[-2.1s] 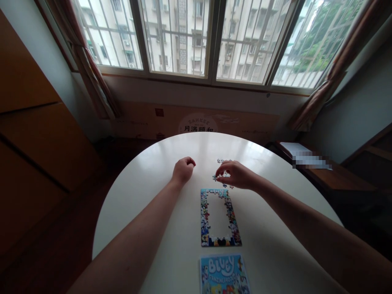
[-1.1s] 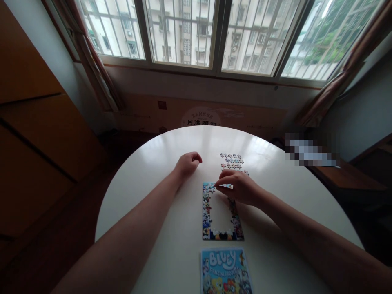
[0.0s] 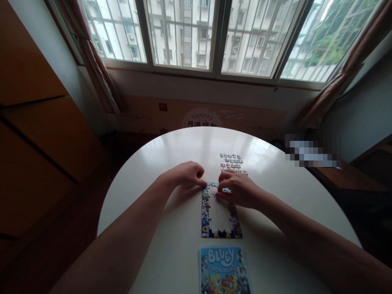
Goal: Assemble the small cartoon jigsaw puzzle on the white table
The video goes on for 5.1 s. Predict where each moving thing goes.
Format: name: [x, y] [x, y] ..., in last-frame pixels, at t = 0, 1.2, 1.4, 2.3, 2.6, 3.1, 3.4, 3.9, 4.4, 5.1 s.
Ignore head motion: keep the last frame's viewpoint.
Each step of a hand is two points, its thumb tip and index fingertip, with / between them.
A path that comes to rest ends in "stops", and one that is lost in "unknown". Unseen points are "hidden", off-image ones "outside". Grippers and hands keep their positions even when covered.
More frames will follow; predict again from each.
small light blue jigsaw piece: [216, 194] [215, 194] [214, 193] [211, 189] stops
left hand: [206, 187]/[196, 182] [207, 188]/[196, 183] [206, 188]/[196, 183] [207, 188]/[196, 182] [206, 188]/[196, 182] [207, 188]/[196, 182] [206, 187]/[195, 181] [214, 186]/[199, 183] [214, 188]/[200, 183] [212, 171]/[196, 179]
right hand: [217, 195]/[219, 195] [219, 194]/[214, 195] [219, 194]/[214, 194] [214, 191]/[209, 192] [213, 191]/[209, 192] [225, 179]/[214, 182] [226, 184]/[212, 187] [229, 177]/[221, 183] [232, 174]/[224, 181] [260, 153]/[251, 152]

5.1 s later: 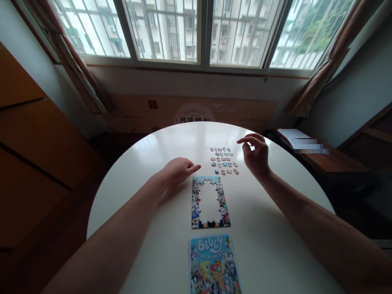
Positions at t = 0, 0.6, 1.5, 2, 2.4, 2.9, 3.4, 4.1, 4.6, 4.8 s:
left hand: [202, 167]/[187, 175] [192, 156]/[181, 164] [193, 158]/[182, 166] stops
right hand: [246, 145]/[238, 145] [241, 149]/[233, 147] [223, 165]/[219, 164] [223, 165]/[219, 164] [228, 157]/[222, 157] [230, 155]/[227, 154] [230, 155]/[227, 155] [223, 166]/[220, 165] stops

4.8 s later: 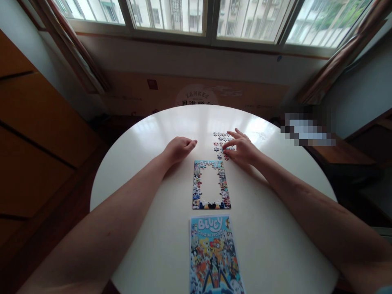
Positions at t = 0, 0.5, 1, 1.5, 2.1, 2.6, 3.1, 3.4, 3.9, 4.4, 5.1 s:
small light blue jigsaw piece: [222, 149] [222, 149] [222, 149] [222, 149] [220, 150] [220, 150] [219, 148] [215, 148] [210, 155] [209, 157] [206, 166]
left hand: [196, 142]/[185, 150] [195, 142]/[184, 150] [196, 142]/[184, 150] [195, 142]/[184, 150] [195, 143]/[184, 151] [195, 142]/[184, 151] [195, 143]/[184, 151] [202, 144]/[189, 152] [209, 161]/[206, 163] [207, 160]/[204, 162] [201, 164]/[203, 161]
right hand: [225, 152]/[223, 150] [224, 152]/[223, 150] [224, 151]/[223, 151] [220, 151]/[221, 151] [220, 153]/[220, 151] [221, 153]/[223, 150] [219, 148]/[221, 148] [214, 149]/[216, 150] [209, 156]/[208, 155] [213, 157]/[212, 157] [210, 168]/[207, 170]

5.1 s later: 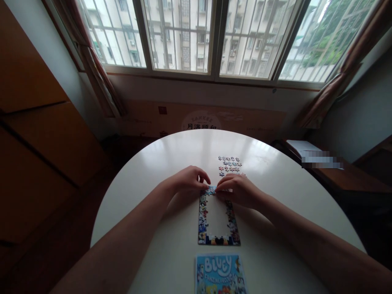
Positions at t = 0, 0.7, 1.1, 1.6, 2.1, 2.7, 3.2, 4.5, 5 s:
left hand: [208, 190]/[210, 186] [208, 191]/[211, 189] [208, 189]/[210, 186] [214, 189]/[203, 186] [215, 187]/[203, 185] [216, 188]/[202, 187] [213, 190]/[201, 187] [201, 191]/[194, 182] [198, 166]/[185, 167]
right hand: [218, 194]/[215, 196] [219, 193]/[215, 196] [225, 184]/[222, 188] [222, 188]/[221, 193] [228, 184]/[224, 186] [231, 188]/[221, 187] [228, 198]/[214, 194] [263, 166]/[258, 162] [262, 168]/[257, 163]

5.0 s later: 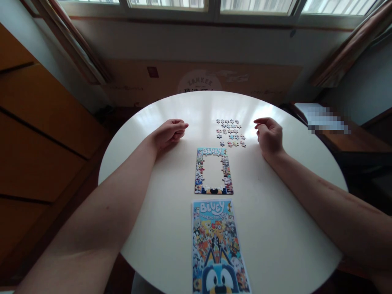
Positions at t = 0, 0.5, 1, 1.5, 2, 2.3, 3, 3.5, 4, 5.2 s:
small blue patterned jigsaw piece: [234, 127] [234, 127] [234, 127] [234, 127] [234, 127] [234, 127] [234, 127] [232, 123] [219, 149] [211, 156]
left hand: [190, 128]/[176, 130] [177, 119]/[166, 122] [178, 119]/[168, 123] [184, 122]/[172, 126] [182, 122]/[170, 126] [182, 123]/[169, 125] [183, 124]/[171, 126] [184, 124]/[172, 126] [187, 126]/[174, 127] [206, 152]/[193, 149]

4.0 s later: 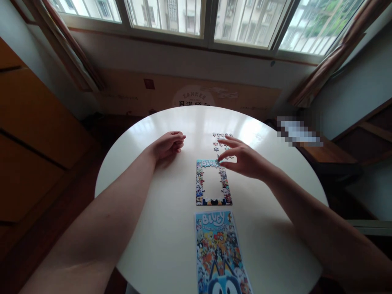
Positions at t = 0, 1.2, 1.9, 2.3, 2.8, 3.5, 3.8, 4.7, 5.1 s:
small blue patterned jigsaw piece: [219, 162] [210, 168] stops
left hand: [189, 140]/[176, 140] [206, 164]/[193, 161] [206, 164]/[193, 160] [205, 164]/[193, 160] [212, 163]/[196, 159] [214, 167]/[200, 161] [213, 166]/[198, 161] [196, 135]/[187, 146] [188, 132]/[184, 143]
right hand: [222, 165]/[219, 163] [214, 170]/[211, 169] [212, 170]/[208, 169] [220, 159]/[214, 159] [238, 144]/[232, 144] [240, 142]/[234, 142] [253, 135]/[248, 131] [247, 139]/[242, 135] [233, 139]/[229, 138]

